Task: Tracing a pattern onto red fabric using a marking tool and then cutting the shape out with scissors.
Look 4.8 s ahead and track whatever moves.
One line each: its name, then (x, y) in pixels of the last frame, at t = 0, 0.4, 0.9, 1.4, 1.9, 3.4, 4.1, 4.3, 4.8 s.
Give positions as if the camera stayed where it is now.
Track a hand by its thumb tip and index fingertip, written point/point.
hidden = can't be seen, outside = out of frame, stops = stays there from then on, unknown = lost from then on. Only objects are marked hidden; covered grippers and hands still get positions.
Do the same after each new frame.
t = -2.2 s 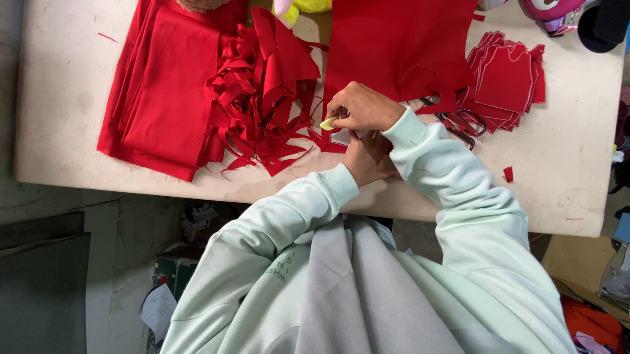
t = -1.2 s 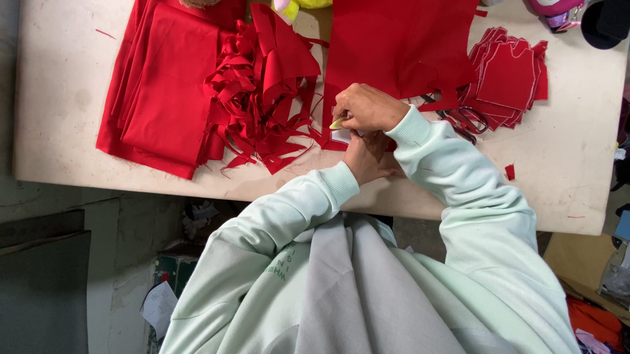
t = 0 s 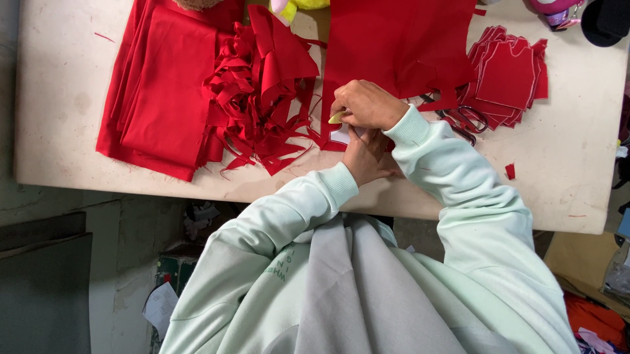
yellow tailor's chalk: (336, 118) (332, 116) (331, 111) (328, 111) (347, 111) (422, 141) stops
white paper pattern template: (346, 134) (346, 134) (346, 134) (346, 134) (346, 134) (326, 92) (321, 86) stops
red-handled scissors: (455, 116) (455, 116) (455, 116) (455, 116) (455, 116) (452, 123) (451, 122) (450, 122) (467, 141)
red fabric sheet with traced outline: (392, 54) (392, 54) (392, 54) (392, 54) (392, 54) (392, 54) (390, 58) (392, 59) (389, 67)
left hand: (396, 174)/(385, 133) (396, 175)/(386, 133) (394, 171)/(388, 129) (394, 174)/(387, 130) (392, 173)/(388, 127) (327, 103)/(326, 76) (365, 144)/(373, 122) (357, 135)/(372, 121) (359, 151)/(374, 126)
right hand: (344, 118)/(347, 117) (338, 116)/(341, 115) (335, 114)/(339, 112) (332, 113)/(334, 110) (349, 117)/(346, 111) (454, 147)/(464, 123) (463, 141)/(477, 118) (459, 144)/(469, 123) (465, 164)/(476, 143)

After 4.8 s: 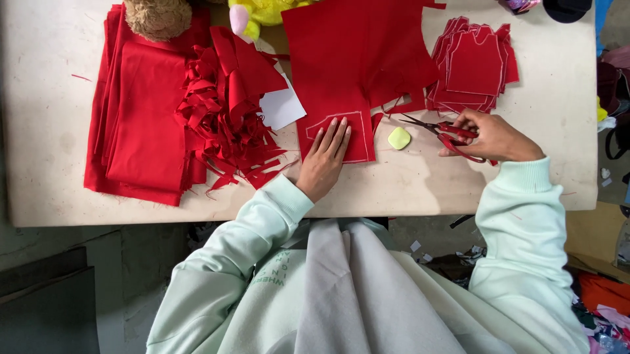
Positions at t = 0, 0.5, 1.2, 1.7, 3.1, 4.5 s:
red-handled scissors: (443, 133) (419, 117) (419, 113) (423, 118) (400, 111) (399, 109)
left hand: (340, 155)/(350, 129) (330, 124)/(317, 94) (314, 130)/(305, 108) (331, 119)/(337, 92) (318, 122)/(323, 90) (318, 121)/(321, 89)
right hand: (444, 156)/(453, 134) (419, 128)/(427, 125) (421, 123)/(430, 120) (426, 127)/(434, 125) (404, 119)/(413, 117) (402, 115)/(408, 118)

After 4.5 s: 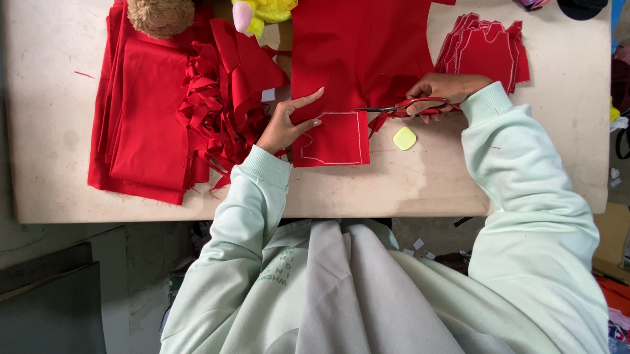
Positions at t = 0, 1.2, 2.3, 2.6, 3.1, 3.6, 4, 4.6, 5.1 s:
red-handled scissors: (404, 108) (397, 110) (391, 111) (392, 111) (385, 110) (386, 110) (387, 113) (385, 111) (382, 111)
right hand: (406, 114)/(412, 117) (401, 120)/(410, 117) (394, 117)/(401, 118) (394, 119)/(403, 119) (386, 118)/(396, 120) (390, 120)/(399, 120) (390, 121)/(393, 124) (390, 113)/(396, 123) (386, 118)/(391, 122)

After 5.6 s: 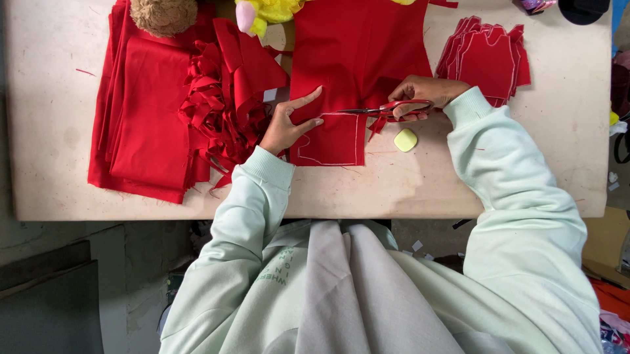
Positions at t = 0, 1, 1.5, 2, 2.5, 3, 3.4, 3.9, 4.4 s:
right hand: (392, 117)/(395, 119) (382, 119)/(384, 121) (382, 122)/(384, 126) (380, 117)/(386, 123) (381, 122)/(386, 126) (379, 117)/(384, 123) (386, 121)/(389, 126) (385, 123)/(390, 127) (376, 117)/(383, 124)

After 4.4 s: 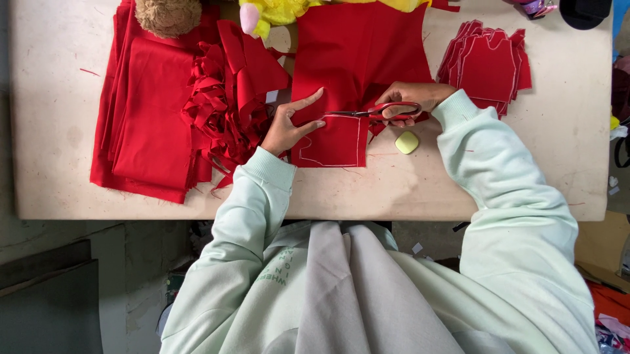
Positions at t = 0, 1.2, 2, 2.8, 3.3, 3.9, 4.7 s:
red-handled scissors: (376, 113) (369, 114) (371, 115) (370, 113) (361, 114) (361, 113) (353, 115)
right hand: (378, 119)/(386, 126) (371, 120)/(377, 125) (374, 123)/(379, 127) (370, 123)/(380, 123) (362, 124)/(374, 124) (364, 123)/(373, 123) (356, 125)/(367, 124)

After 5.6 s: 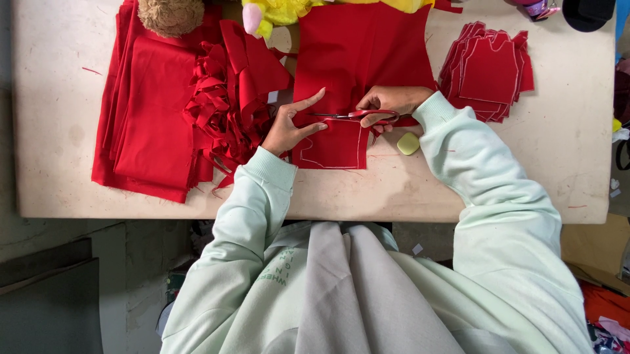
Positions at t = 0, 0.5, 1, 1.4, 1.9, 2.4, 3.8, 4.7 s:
left hand: (326, 125)/(325, 88) (327, 127)/(325, 87) (327, 128)/(325, 88) (323, 121)/(322, 88) (325, 125)/(324, 89) (325, 127)/(324, 90) (324, 131)/(323, 88) (323, 125)/(294, 65)

